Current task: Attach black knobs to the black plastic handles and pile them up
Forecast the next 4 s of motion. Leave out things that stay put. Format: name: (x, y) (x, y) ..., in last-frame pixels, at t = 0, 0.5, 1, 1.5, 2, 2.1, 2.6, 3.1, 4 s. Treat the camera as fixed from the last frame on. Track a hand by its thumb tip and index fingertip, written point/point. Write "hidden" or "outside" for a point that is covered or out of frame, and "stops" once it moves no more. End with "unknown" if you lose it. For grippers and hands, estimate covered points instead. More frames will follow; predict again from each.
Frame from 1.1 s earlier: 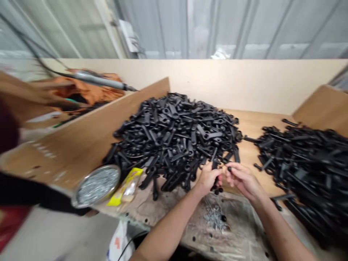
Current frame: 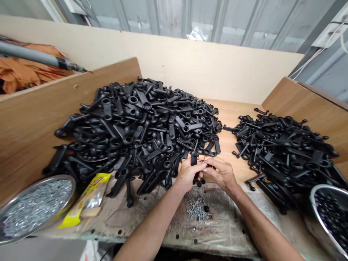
black plastic handle: (194, 164) (196, 164) (199, 163) (202, 163) (238, 145) (237, 147) (233, 144) stops
black plastic handle: hidden hidden hidden hidden hidden hidden hidden (194, 151) (183, 152)
left hand: (207, 164)/(205, 163) (206, 163)/(205, 166) (202, 164)/(206, 163) (200, 165)/(202, 161) (199, 158)/(189, 143) (193, 155)/(183, 141) (182, 150)/(178, 141) (194, 157)/(195, 151) (193, 158)/(194, 154)
right hand: (205, 169)/(200, 166) (210, 163)/(206, 159) (209, 162)/(204, 162) (207, 161)/(205, 165) (237, 147)/(234, 146) (240, 147)/(238, 148) (233, 148)/(232, 145) (221, 147)/(218, 143) (213, 211)/(213, 214)

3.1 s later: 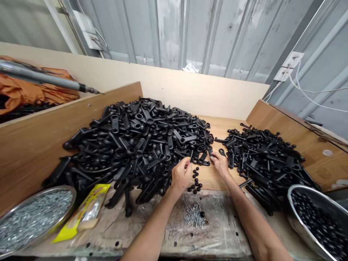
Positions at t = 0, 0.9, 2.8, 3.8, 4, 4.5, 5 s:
black plastic handle: (190, 159) (180, 159) (201, 172) (198, 171) (197, 170) (198, 170) (195, 171)
small black knob: (202, 214) (204, 213) hidden (211, 167) (207, 168) stops
left hand: (190, 164)/(191, 159) (189, 165)/(190, 161) (209, 175)/(206, 162) (202, 176)/(203, 173) (200, 175)/(202, 173) (201, 174)/(203, 170) (203, 168)/(203, 168)
right hand: (213, 156)/(210, 153) (209, 213)/(208, 217) unknown

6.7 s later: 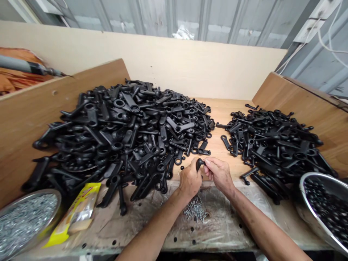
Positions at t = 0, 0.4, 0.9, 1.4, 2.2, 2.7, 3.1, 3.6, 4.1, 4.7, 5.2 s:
black plastic handle: (198, 165) (201, 163) (268, 159) hidden hidden hidden hidden hidden hidden hidden hidden
black plastic handle: (203, 152) (203, 152) (203, 152) (203, 152) (203, 152) (203, 152) (203, 152) (203, 152) (187, 152) (194, 166) (185, 159)
left hand: (198, 167)/(200, 161) (196, 169)/(198, 164) (196, 160)/(181, 143) (185, 154)/(171, 141) (226, 253)/outside unknown
right hand: (206, 161)/(203, 164) (206, 160)/(205, 166) (271, 149)/(264, 152) (336, 150)/(324, 155) outside outside outside (212, 156)/(209, 152) (202, 161)/(200, 161) (210, 163)/(204, 159) (204, 179)/(201, 180)

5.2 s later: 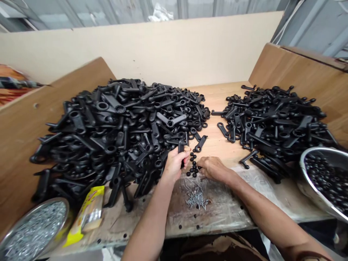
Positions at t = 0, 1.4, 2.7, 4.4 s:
black plastic handle: (181, 152) (194, 156) (197, 156) (204, 153)
small black knob: (199, 167) (206, 157) (203, 152) (208, 152)
left hand: (190, 153)/(190, 151) (201, 156)/(200, 159) (200, 156)/(201, 151) (206, 157)/(205, 149)
right hand: (203, 169)/(200, 170) (204, 160)/(200, 159) (205, 151)/(202, 154) (207, 153)/(208, 149)

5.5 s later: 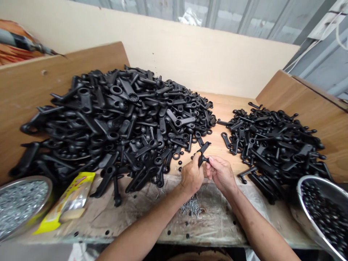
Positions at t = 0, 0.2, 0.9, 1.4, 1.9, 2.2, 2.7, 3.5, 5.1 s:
black plastic handle: (201, 161) (204, 162) (266, 142) (283, 148) (280, 165) stops
black plastic handle: (204, 147) (204, 147) (204, 147) (208, 147) (182, 151) (188, 153) (197, 157) (201, 158) (213, 175)
small black knob: hidden hidden hidden hidden (196, 178) (196, 176) (209, 159) (209, 158) hidden
left hand: (200, 164)/(200, 155) (201, 165)/(201, 155) (201, 157)/(198, 148) (208, 150)/(208, 145) (189, 153)/(188, 149) (196, 158)/(196, 152) (201, 160)/(203, 157) (202, 161)/(200, 150) (211, 175)/(214, 172)
right hand: (209, 160)/(206, 160) (210, 160)/(207, 162) (283, 142)/(277, 142) (283, 146)/(291, 142) (200, 182)/(198, 180) (199, 179)/(195, 179) (211, 161)/(207, 157) (211, 157)/(208, 159) (217, 173)/(211, 170)

